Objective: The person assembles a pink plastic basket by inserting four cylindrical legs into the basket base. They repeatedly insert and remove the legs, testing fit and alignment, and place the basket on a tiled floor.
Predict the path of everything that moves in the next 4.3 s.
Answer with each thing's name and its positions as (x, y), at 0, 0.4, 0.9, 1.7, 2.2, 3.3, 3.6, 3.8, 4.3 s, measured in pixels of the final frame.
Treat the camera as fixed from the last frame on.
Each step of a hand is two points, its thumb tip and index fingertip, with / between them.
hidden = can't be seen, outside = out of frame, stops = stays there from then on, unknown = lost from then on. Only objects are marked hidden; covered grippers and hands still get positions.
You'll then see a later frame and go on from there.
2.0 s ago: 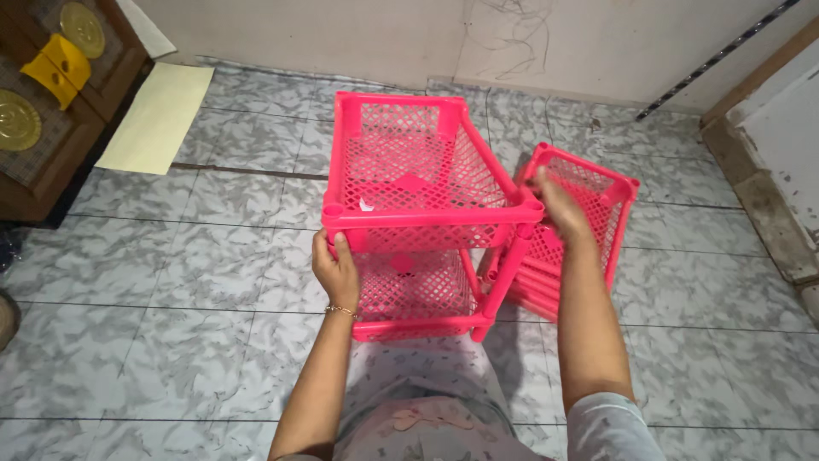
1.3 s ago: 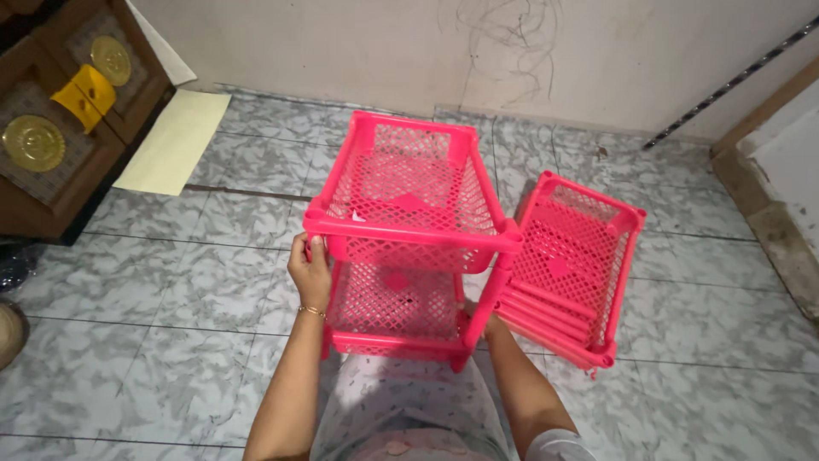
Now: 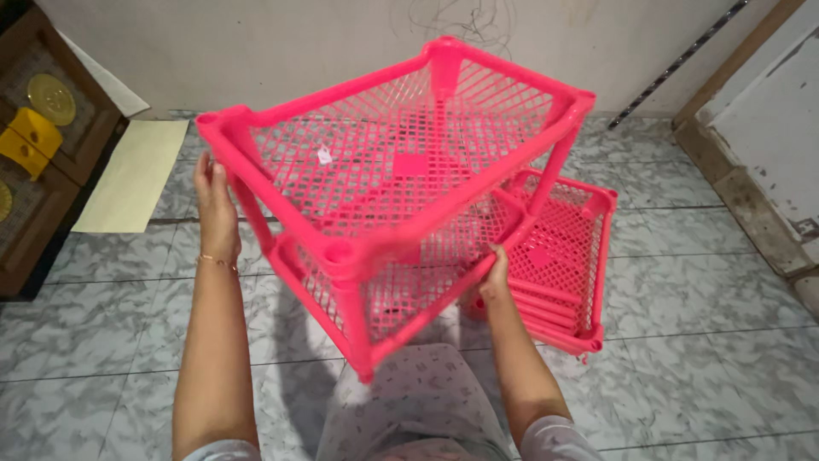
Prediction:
pink mesh basket tray with white sticker: (403, 160) (416, 119) (380, 137) (431, 165) (392, 199) (385, 216) (387, 215) (384, 213) (395, 214)
pink mesh basket base with legs: (403, 271) (408, 234) (377, 246) (424, 273) (398, 309) (390, 330) (390, 327) (395, 325) (401, 323)
light pink cylindrical leg: hidden hidden hidden (536, 241) (503, 273) (491, 297) (493, 298) (481, 318) (490, 310)
bright pink cylindrical leg: (550, 173) (559, 197) (502, 216) (374, 250) (337, 301) (328, 318) stops
left hand: (215, 167)/(208, 153) (360, 257)/(354, 252) (519, 235)/(495, 207) (388, 235)/(385, 244) (350, 287)/(348, 293) (325, 274)/(320, 263) (324, 276)/(318, 266) stops
right hand: (490, 242)/(480, 244) (472, 254)/(465, 254) (416, 276)/(410, 272) (399, 375)/(398, 359) (355, 266)/(354, 235) (329, 279)/(322, 256) (336, 279)/(325, 251) (453, 230)/(461, 208) (503, 262)/(520, 235)

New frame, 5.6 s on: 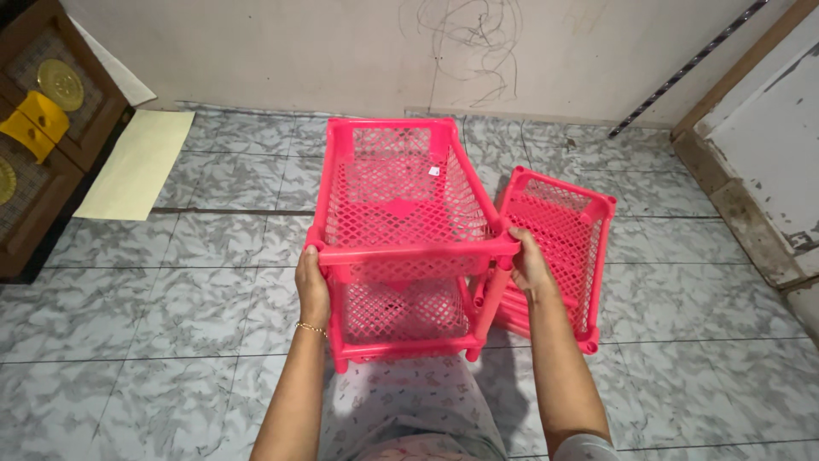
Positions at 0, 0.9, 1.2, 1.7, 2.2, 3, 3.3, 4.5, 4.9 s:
pink mesh basket tray with white sticker: (402, 202) (401, 175) (403, 196) (436, 146) (642, 183) (573, 227) (569, 232) (552, 254) (552, 254)
pink mesh basket base with legs: (402, 310) (395, 287) (395, 287) (395, 287) (395, 287) (395, 287) (395, 287) (392, 272) (379, 275)
light pink cylindrical leg: (493, 301) (483, 296) (483, 296) (483, 296) (483, 296) (483, 296) (483, 296) (475, 284) (452, 244)
bright pink cylindrical leg: (331, 311) (329, 299) (329, 299) (329, 299) (329, 299) (329, 299) (329, 299) (329, 299) (273, 238)
left hand: (309, 250)/(325, 246) (317, 244)/(322, 226) (316, 241)/(330, 239) (340, 232)/(346, 212) (526, 262)/(530, 224) (516, 308)/(483, 285) (510, 322)/(477, 296) (444, 339)/(442, 322) (452, 327)/(433, 310)
right hand: (514, 229)/(494, 230) (516, 231)/(497, 229) (513, 232)/(493, 232) (566, 223)/(545, 207) (766, 294)/(747, 264) (625, 324)/(617, 305) (618, 323)/(611, 305) (464, 292)/(468, 280) (442, 245)/(449, 236)

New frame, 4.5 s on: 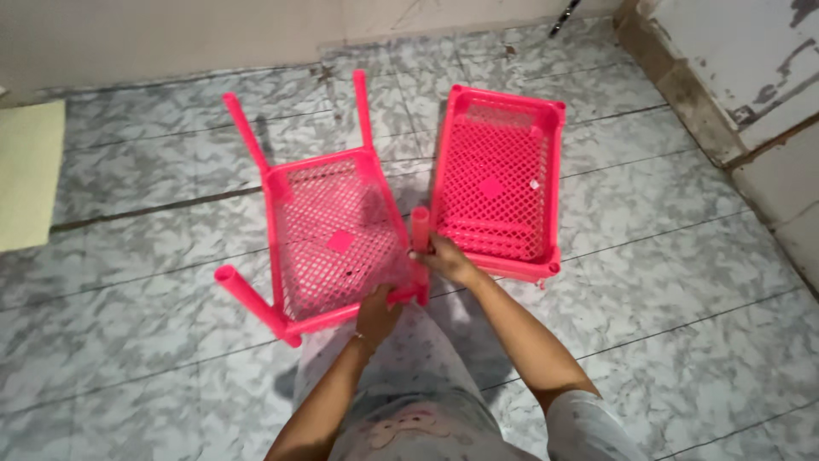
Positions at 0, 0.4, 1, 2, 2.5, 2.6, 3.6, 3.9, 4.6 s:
pink mesh basket base with legs: (339, 241) (323, 250) (297, 261) (291, 261) (306, 259) (307, 259) (315, 257) stops
light pink cylindrical leg: (420, 246) (381, 215) (355, 180) (355, 178) (343, 186) (343, 189) (345, 201) (347, 202) (356, 209)
bright pink cylindrical leg: (253, 301) (173, 250) (126, 214) (112, 202) (140, 221) (141, 222) (143, 233) (145, 231) (148, 228)
left hand: (401, 303)/(395, 287) (401, 298)/(379, 284) (384, 270)/(359, 274) (371, 273)/(349, 276) (373, 273)/(352, 275) (372, 270)/(352, 273) (374, 280)/(354, 284) (377, 282)/(357, 289) (377, 291)/(357, 294)
right hand: (410, 256)/(413, 242) (371, 217)/(378, 204) (336, 166)/(347, 170) (360, 127)/(343, 132) (310, 143)/(331, 133) (317, 141)/(331, 137) (316, 116)/(323, 121) (307, 134)/(344, 116) (325, 132)/(352, 120)

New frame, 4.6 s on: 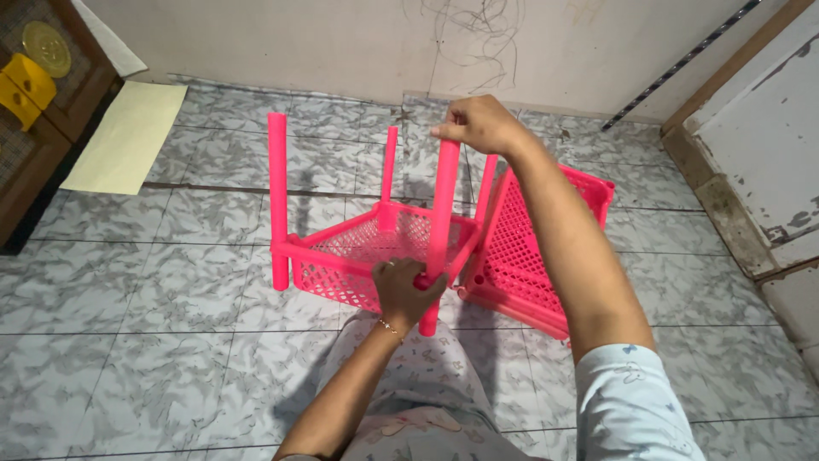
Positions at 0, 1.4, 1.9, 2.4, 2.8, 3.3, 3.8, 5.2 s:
right hand: (436, 135)/(456, 132) (444, 134)/(442, 122) (447, 133)/(442, 117) (443, 130)/(437, 119) (442, 133)/(433, 128) (443, 131)/(435, 126) (444, 132)/(446, 132) (438, 147)/(435, 99)

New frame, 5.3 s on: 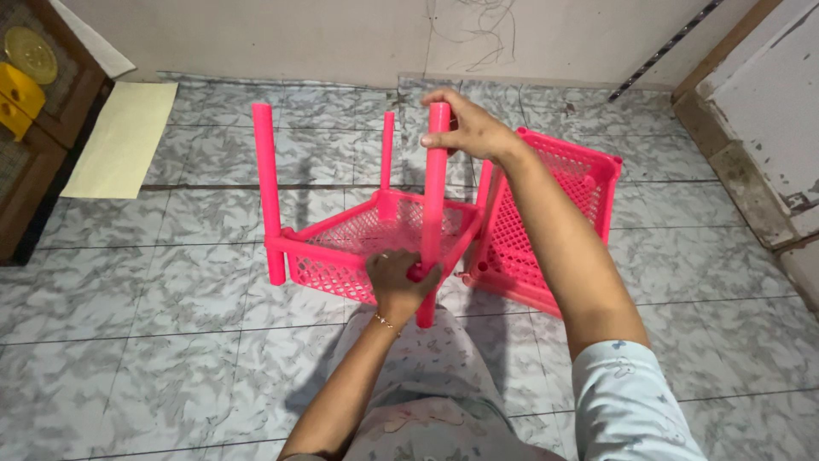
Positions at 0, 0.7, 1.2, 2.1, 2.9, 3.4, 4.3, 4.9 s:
pink mesh basket base with legs: (374, 243) (380, 238) (408, 216) (419, 207) (412, 233) (416, 229) (379, 236) (378, 237)
light pink cylindrical leg: (435, 183) (447, 175) (536, 151) (543, 243) (543, 243) (543, 243) (543, 243) hidden
bright pink cylindrical leg: (267, 170) (273, 164) (312, 135) (329, 133) (349, 128) (349, 125) (458, 156) (444, 154)
left hand: (440, 268)/(422, 267) (444, 264)/(425, 261) (460, 271)/(448, 261) (478, 265)/(468, 254) (343, 207)/(304, 181) (360, 224)/(343, 200) (459, 244)/(435, 228) (454, 243)/(438, 236)
right hand: (424, 145)/(423, 99) (446, 203)/(433, 186) (533, 167)/(526, 156) (522, 241)/(522, 240) (481, 270)/(493, 241) (503, 225)/(504, 196) (440, 137)/(452, 138) (444, 129)/(452, 134)

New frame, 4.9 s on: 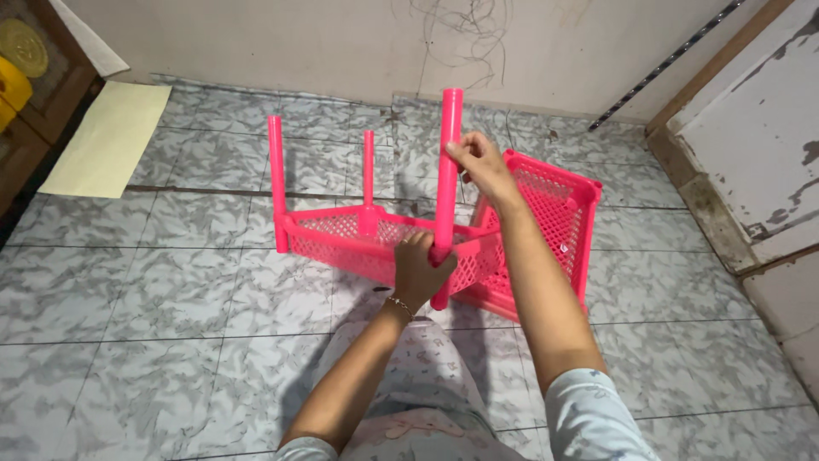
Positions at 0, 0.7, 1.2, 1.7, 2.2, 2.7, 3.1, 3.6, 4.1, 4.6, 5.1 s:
right hand: (449, 145)/(456, 150) (451, 153)/(451, 151) (442, 157)/(446, 147) (437, 156)/(442, 137) (443, 155)/(448, 133) (446, 158)/(447, 137) (439, 159)/(441, 144) (441, 164)/(444, 148) (440, 169)/(443, 148) (444, 175)/(445, 157) (446, 170)/(442, 150)

